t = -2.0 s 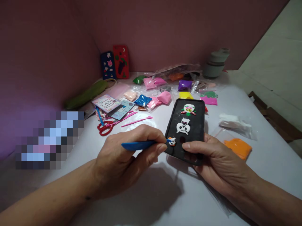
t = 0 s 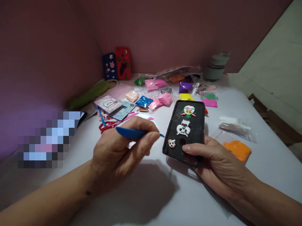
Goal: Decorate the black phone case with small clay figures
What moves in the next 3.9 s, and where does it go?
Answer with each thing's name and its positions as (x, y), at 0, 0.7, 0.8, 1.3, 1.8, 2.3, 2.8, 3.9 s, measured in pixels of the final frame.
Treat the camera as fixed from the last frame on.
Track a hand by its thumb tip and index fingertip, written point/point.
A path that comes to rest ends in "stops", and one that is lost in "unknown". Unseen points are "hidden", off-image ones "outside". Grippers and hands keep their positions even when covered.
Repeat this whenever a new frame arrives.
black phone case: (185, 132) (185, 133) (185, 133) (185, 133) (185, 132) (184, 133) (179, 138) (164, 134)
blue plastic sculpting tool: (139, 134) (145, 138) (146, 139) (147, 141) (148, 142) (137, 125) (147, 139) (145, 122)
left hand: (153, 136)/(157, 142) (160, 140)/(161, 145) (161, 140)/(161, 145) (161, 141)/(163, 145) (162, 143)/(164, 146) (146, 124)/(148, 134) (164, 130)/(161, 146) (155, 125)/(151, 137)
right hand: (181, 146)/(179, 133) (181, 145)/(179, 134) (180, 145)/(178, 134) (181, 146)/(179, 135) (181, 147)/(179, 135) (182, 147)/(178, 134) (178, 152)/(167, 139) (256, 220)/(217, 170)

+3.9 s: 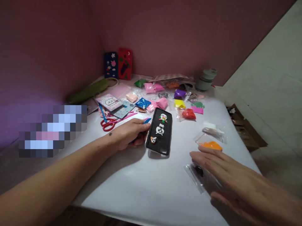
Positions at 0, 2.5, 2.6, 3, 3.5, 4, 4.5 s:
blue plastic sculpting tool: (146, 122) (135, 137) stops
clear bag of black clay: (198, 173) (172, 160) (173, 160) (171, 163) (173, 165) (174, 165) (175, 169)
left hand: (153, 125)/(149, 135) (161, 155)/(164, 156) (165, 156)/(169, 155) (157, 157)/(173, 163) (164, 155)/(171, 159) (164, 157)/(169, 162) (167, 157)/(173, 156)

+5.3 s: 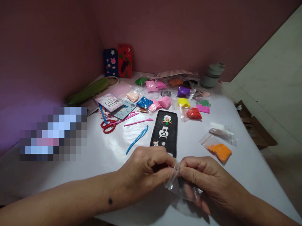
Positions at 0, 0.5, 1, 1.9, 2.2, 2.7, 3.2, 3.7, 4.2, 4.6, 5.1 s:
left hand: (174, 169)/(179, 173) (173, 166)/(178, 172) (170, 151)/(172, 154) (163, 138)/(167, 150) (158, 127)/(155, 139) (139, 142)/(132, 152) (143, 139)/(144, 146) (145, 141)/(145, 144) (147, 138)/(140, 147) (149, 140)/(147, 147) (145, 141)/(151, 145)
right hand: (174, 169)/(180, 187) (175, 170)/(177, 177) (184, 178)/(181, 182) (182, 175)/(181, 181) (181, 158)/(197, 174) (182, 154)/(189, 168) (181, 153)/(188, 166) (181, 152)/(188, 166) (181, 152)/(189, 166) (181, 152)/(187, 165) (185, 150)/(185, 158)

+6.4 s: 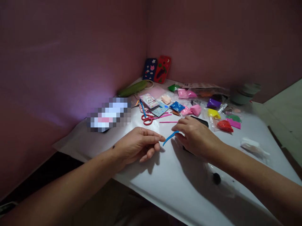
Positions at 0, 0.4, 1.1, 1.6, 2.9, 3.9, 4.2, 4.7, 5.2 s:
clear bag of black clay: (219, 180) (219, 180) (216, 177) (221, 177) (227, 181) (224, 179) (224, 178) (224, 177) (230, 157)
left hand: (163, 140)/(167, 143) (179, 146)/(174, 155) (186, 150)/(180, 155) (208, 170)/(210, 174) (212, 169)/(216, 177) (184, 146)/(180, 155) (180, 145)/(179, 152) (172, 138)/(171, 140) (168, 138)/(167, 140)
right hand: (180, 134)/(172, 135) (209, 136)/(204, 138) (222, 188)/(214, 172) (222, 177)/(217, 182) (222, 178)/(218, 181) (220, 176)/(213, 179) (222, 176)/(214, 179) (223, 174)/(215, 179) (231, 157)/(228, 151)

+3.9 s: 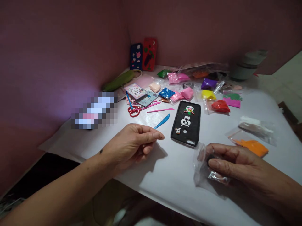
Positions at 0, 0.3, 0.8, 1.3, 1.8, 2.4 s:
blue plastic sculpting tool: (160, 124) (160, 124) (160, 124) (163, 123) (156, 115) (162, 92)
clear bag of black clay: (210, 164) (210, 164) (210, 163) (223, 140) (222, 140) hidden
left hand: (164, 134)/(159, 145) (161, 134)/(161, 142) (155, 127)/(155, 130) (153, 128)/(154, 130) (150, 124)/(149, 127) (172, 105)/(170, 107)
right hand: (206, 162)/(201, 166) (207, 162)/(201, 166) (207, 160)/(202, 166) (224, 141)/(221, 134) (228, 141)/(224, 131) (206, 132)/(204, 132)

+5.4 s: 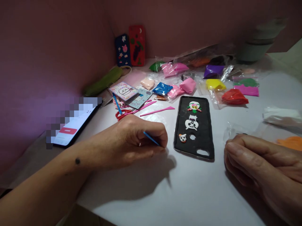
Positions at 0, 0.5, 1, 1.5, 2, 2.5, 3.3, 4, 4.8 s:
blue plastic sculpting tool: (151, 138) (154, 118) (160, 112) (159, 111) (159, 113) (154, 113) (158, 116) stops
left hand: (160, 150)/(161, 155) (171, 126)/(169, 130) (173, 113)/(170, 119) (169, 112)/(161, 125) (172, 114)/(165, 129) (173, 120)/(172, 131) (176, 122)/(175, 134) (176, 123)/(176, 132) (174, 122)/(175, 129)

